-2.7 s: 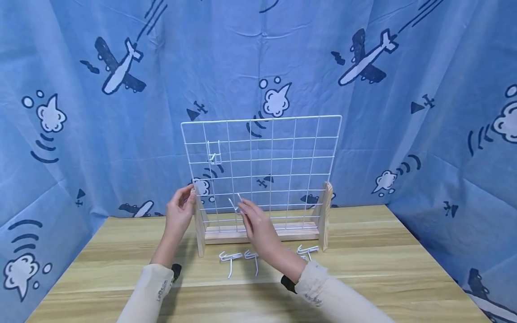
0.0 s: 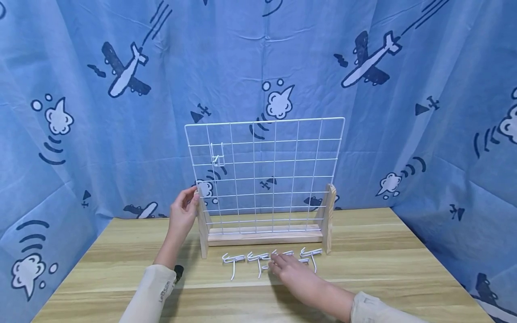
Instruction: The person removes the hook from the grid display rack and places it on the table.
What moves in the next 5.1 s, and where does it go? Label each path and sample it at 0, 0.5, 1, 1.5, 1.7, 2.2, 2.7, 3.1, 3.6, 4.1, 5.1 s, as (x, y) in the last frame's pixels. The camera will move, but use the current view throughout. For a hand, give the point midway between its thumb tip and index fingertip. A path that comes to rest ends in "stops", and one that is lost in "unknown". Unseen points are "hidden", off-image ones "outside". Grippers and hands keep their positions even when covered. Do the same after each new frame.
right hand: (285, 267) (284, 269) (281, 271) (277, 276) (277, 278) (278, 279) (274, 255) (262, 227) (251, 195) (236, 177) (221, 159)

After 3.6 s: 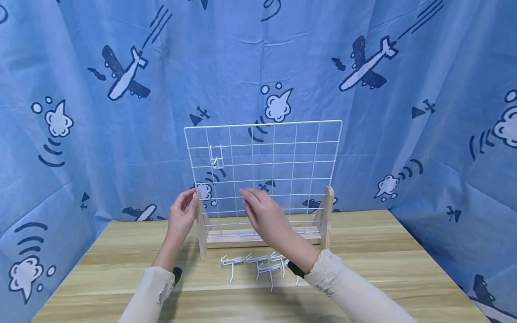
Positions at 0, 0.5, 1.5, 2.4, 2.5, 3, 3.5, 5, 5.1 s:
white metal display hook: (216, 161) (216, 161) (214, 159) (215, 157) (216, 157) (216, 155) (228, 164) (248, 191) (248, 195)
right hand: (250, 197) (235, 179) (220, 161) (218, 161) (218, 160) (220, 160) (231, 169) (255, 199) (256, 203)

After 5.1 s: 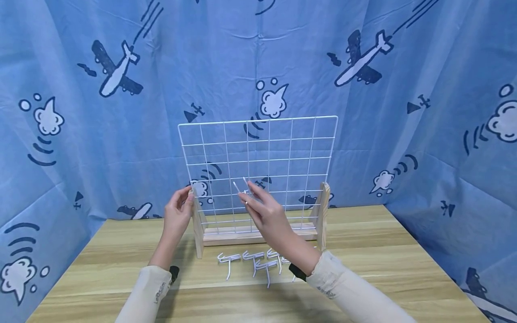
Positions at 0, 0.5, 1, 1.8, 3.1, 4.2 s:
white metal display hook: (244, 192) (245, 206) (244, 222) (240, 244) (239, 267) (236, 268)
right hand: (251, 200) (251, 215) (252, 232) (251, 253) (250, 273) (245, 284)

